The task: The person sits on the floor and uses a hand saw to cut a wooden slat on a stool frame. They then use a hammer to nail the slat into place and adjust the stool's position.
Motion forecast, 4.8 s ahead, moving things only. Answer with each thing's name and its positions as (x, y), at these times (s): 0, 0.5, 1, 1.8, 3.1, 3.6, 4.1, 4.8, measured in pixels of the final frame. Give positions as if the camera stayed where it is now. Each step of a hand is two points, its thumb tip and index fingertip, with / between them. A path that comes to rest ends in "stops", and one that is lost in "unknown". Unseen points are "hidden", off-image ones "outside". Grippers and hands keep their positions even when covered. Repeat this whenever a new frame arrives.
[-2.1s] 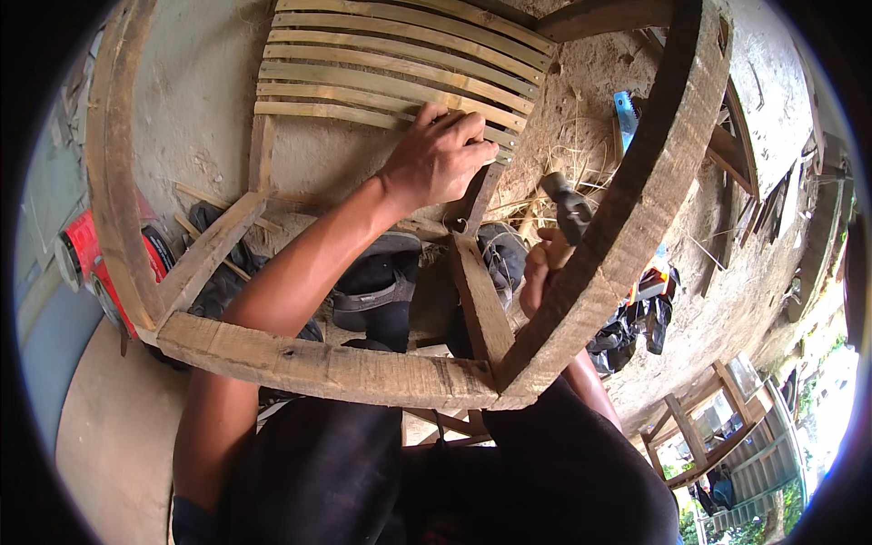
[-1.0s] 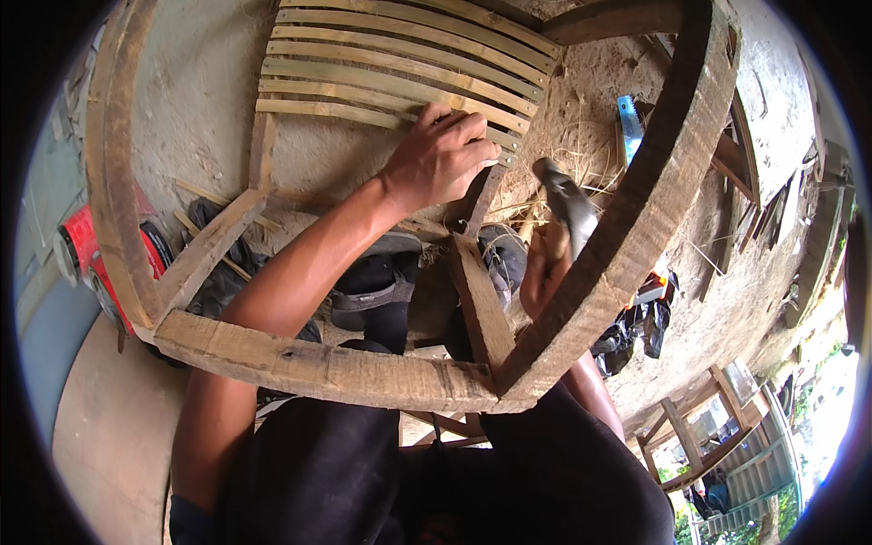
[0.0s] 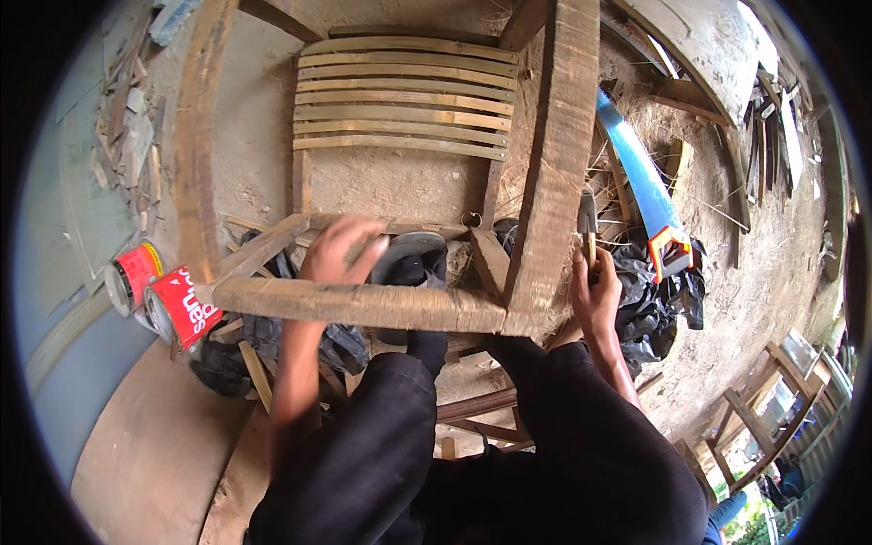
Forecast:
wooden stool frame with bamboo slats: (399, 136) (401, 131) (263, 112) (356, 135) (370, 133) stops
claw hammer with wooden handle: (589, 238) (584, 256) (600, 245) (570, 235) (564, 235) (567, 229) (567, 244) (567, 244)
left hand: (384, 255)/(381, 241) (211, 104)/(241, 113) (143, 192)/(167, 189) (418, 206)/(410, 181) (430, 182)/(432, 168) (425, 187)/(429, 168) (443, 210)/(432, 168) (432, 216)/(426, 174)
right hand: (581, 257)/(590, 253) (577, 274)/(587, 265) (592, 267)/(597, 260) (567, 259)/(576, 249) (559, 261)/(570, 248) (561, 263)/(577, 246) (644, 303)/(640, 299) (606, 281)/(617, 263)

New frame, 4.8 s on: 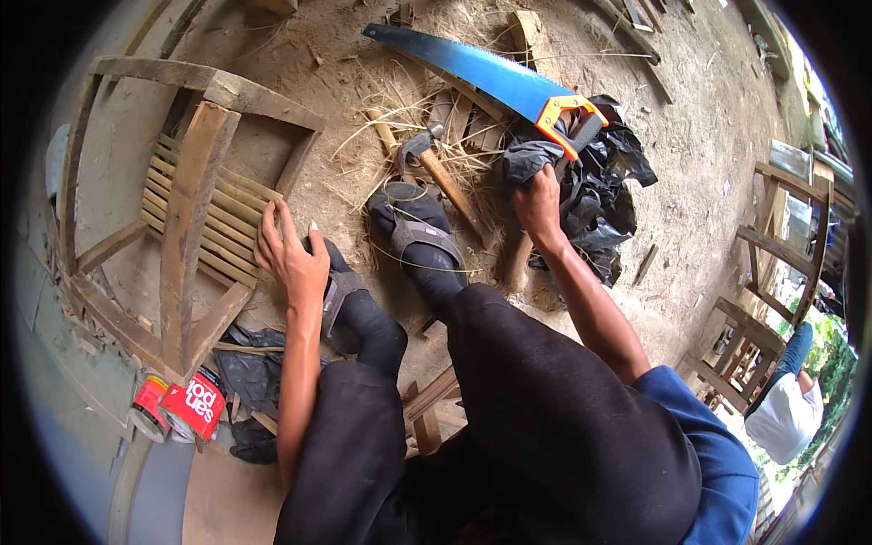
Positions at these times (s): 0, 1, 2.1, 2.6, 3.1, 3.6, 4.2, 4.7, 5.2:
claw hammer with wooden handle: (443, 177) (443, 177) (443, 177) (443, 177) (456, 163) (399, 183) (403, 181) stops
small metal nail: hidden hidden (476, 163) (361, 206) (353, 170) stops
left hand: (311, 227)/(281, 199) (316, 224)/(282, 195) (380, 210)/(375, 192) (356, 214)/(352, 206) (350, 179)/(347, 172) stops
right hand: (521, 183)/(520, 161) (535, 170)/(532, 151) (481, 168)/(490, 160) (440, 164)/(445, 152) (460, 183)/(468, 166) (400, 202)/(404, 185) (400, 203)/(404, 186) (407, 200)/(410, 181) (407, 201)/(408, 180)

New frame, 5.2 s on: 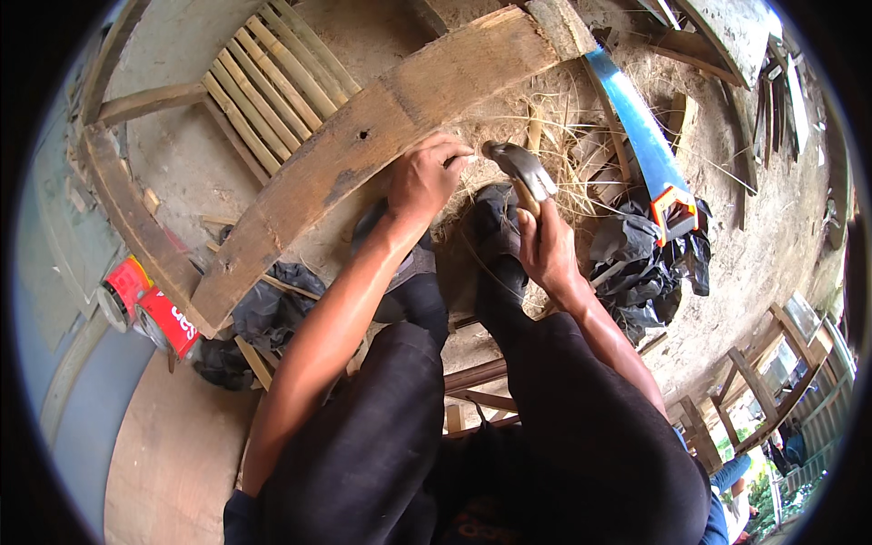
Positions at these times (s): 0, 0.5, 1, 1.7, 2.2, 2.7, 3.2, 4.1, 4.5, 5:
claw hammer with wooden handle: (527, 193) (566, 187) (499, 217) (499, 213) (498, 212) (497, 211) (498, 211) (498, 209) (497, 209) (449, 167)
left hand: (468, 157)/(467, 150) (481, 173)/(476, 165) (381, 157)/(376, 132) (381, 129)/(373, 121) (393, 138)/(391, 127) (387, 139)/(390, 125) unknown
right hand: (519, 215)/(528, 194) (558, 208)/(550, 215) (497, 239)/(502, 240) (498, 237)/(507, 245) (498, 235)/(507, 244) (496, 235)/(506, 244) (497, 235)/(505, 243) (497, 234)/(503, 241) (495, 234)/(502, 239) (450, 205)/(463, 185)

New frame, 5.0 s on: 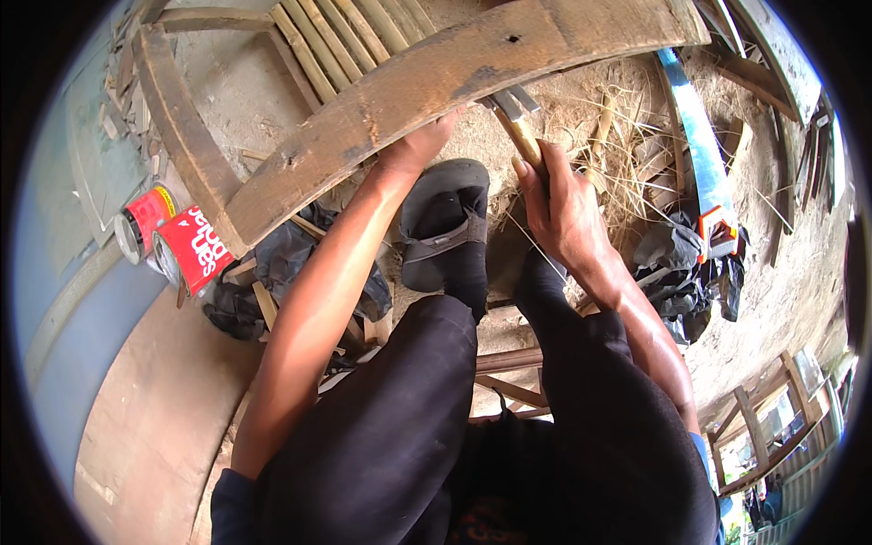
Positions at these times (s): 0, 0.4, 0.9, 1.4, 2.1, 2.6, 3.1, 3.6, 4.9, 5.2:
claw hammer with wooden handle: (523, 136) (528, 137) (525, 134) (526, 138) (541, 131) (526, 136) (526, 136) (520, 136) (531, 137) (527, 140)
left hand: (459, 99)/(459, 89) (434, 98)/(434, 88) (463, 106)/(455, 89) (466, 98)/(463, 81) (480, 106)/(466, 84) (478, 109)/(463, 82) (476, 108)/(461, 81) (474, 107)/(463, 79) (468, 116)/(467, 95) (460, 115)/(464, 92)
right hand: (519, 173)/(535, 157) (522, 171)/(539, 150) (523, 168)/(538, 147) (524, 170)/(535, 143) (537, 167)/(550, 149) (521, 170)/(532, 143) stops

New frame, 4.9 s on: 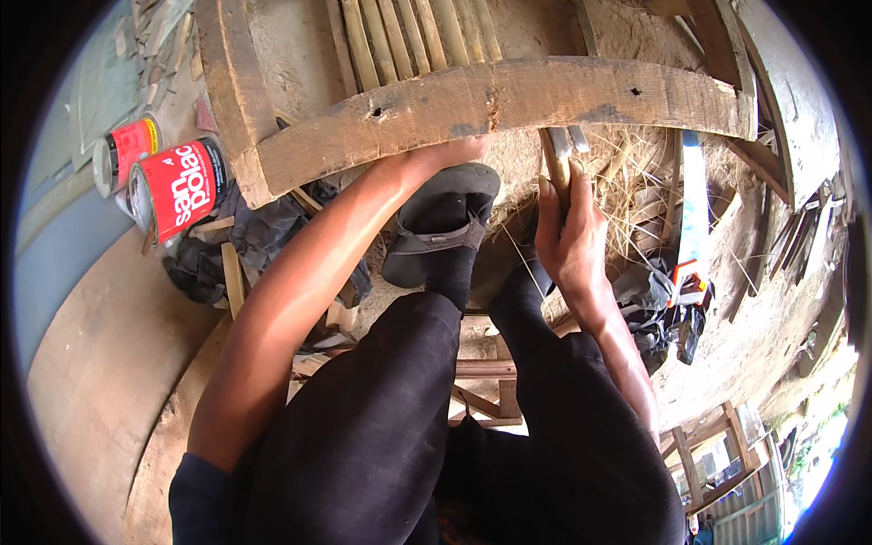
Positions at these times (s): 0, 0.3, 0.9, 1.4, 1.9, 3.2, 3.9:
right hand: (544, 189)/(561, 165) (539, 191)/(556, 164) (541, 195)/(560, 165) (534, 193)/(547, 174) (545, 205)/(562, 179) (552, 189)/(546, 188) (550, 186)/(551, 190)

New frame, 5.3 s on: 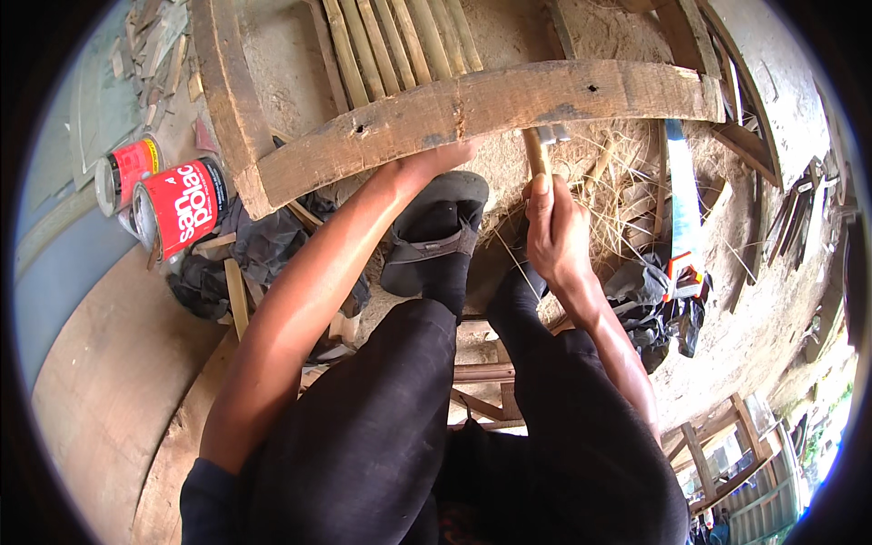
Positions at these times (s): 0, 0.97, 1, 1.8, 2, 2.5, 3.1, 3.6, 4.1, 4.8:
claw hammer with wooden handle: (538, 157) (533, 168) (532, 169) (522, 160) (538, 167) (535, 162) (530, 155) (532, 161) (539, 165) (549, 176)
left hand: (477, 123)/(478, 104) (470, 98)/(480, 73) (471, 98)/(482, 73) (467, 96)/(478, 63) (472, 100)/(484, 68) (468, 95)/(478, 66) (469, 96)/(478, 65) (473, 98)/(481, 65) (467, 98)/(483, 67) (466, 94)/(480, 75)

